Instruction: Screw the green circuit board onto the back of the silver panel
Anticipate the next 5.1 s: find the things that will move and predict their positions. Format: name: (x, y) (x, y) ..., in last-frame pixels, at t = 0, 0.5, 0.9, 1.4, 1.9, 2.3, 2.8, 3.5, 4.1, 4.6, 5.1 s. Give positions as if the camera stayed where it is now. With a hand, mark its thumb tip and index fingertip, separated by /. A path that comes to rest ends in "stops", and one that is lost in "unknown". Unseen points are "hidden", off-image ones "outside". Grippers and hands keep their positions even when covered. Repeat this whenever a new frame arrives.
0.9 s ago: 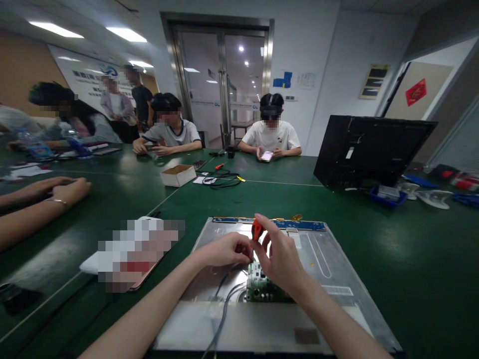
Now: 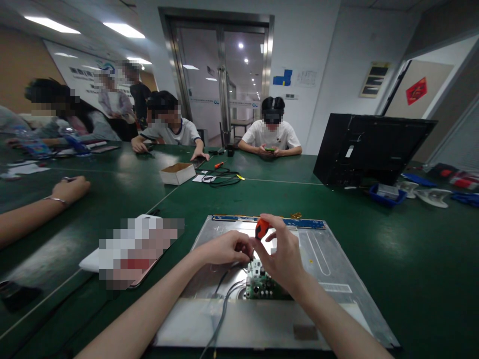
right hand: (257, 238)/(258, 218) (260, 235)/(259, 217) (260, 236)/(263, 216) (261, 233)/(265, 216) (260, 235)/(260, 217) (261, 233)/(258, 218) (258, 235)/(266, 220) (259, 234)/(262, 217) (259, 236)/(263, 217) (261, 234)/(262, 211) (262, 233)/(264, 209)

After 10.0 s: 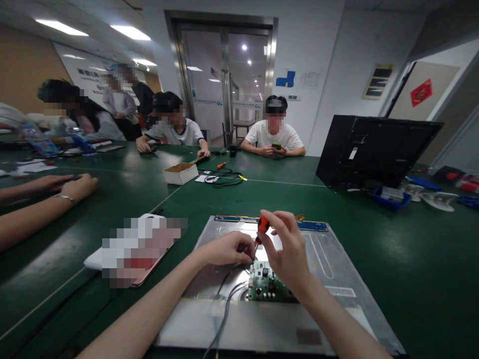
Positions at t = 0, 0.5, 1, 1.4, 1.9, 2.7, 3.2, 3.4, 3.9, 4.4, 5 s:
right hand: (266, 231)/(260, 213) (265, 232)/(265, 213) (263, 233)/(265, 212) (264, 232)/(267, 210) (263, 233)/(265, 208) (263, 231)/(265, 212) (266, 232)/(267, 206) (266, 233)/(266, 207) stops

